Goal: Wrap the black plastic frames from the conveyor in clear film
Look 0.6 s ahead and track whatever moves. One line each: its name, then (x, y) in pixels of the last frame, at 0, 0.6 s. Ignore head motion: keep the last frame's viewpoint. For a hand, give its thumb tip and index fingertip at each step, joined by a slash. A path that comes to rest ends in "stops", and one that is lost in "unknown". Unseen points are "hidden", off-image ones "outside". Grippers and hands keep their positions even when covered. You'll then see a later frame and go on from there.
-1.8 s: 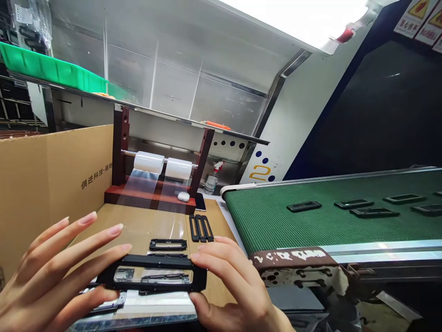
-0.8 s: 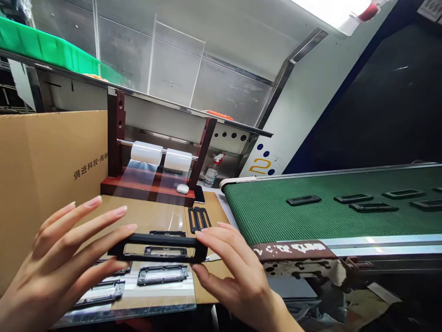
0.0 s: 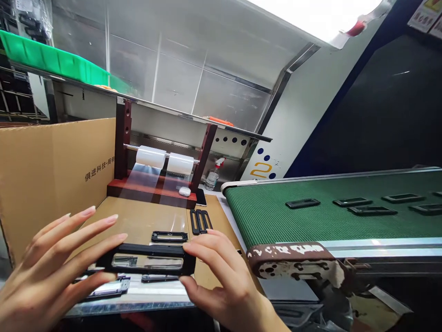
left hand: (105, 262)/(118, 234) (111, 264)/(126, 236)

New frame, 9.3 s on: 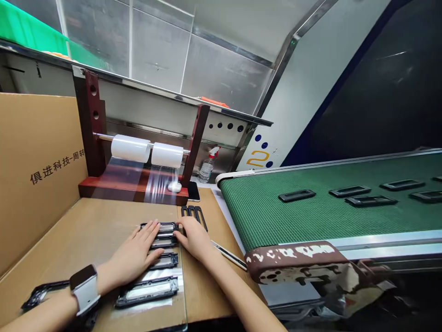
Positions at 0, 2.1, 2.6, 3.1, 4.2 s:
black plastic frame: (162, 227) (140, 247) stops
black plastic frame: (297, 195) (121, 300) outside (113, 300) (111, 309)
right hand: (176, 234)/(175, 226) (175, 326)/(156, 327) outside (171, 315)/(162, 303) outside/(148, 301)

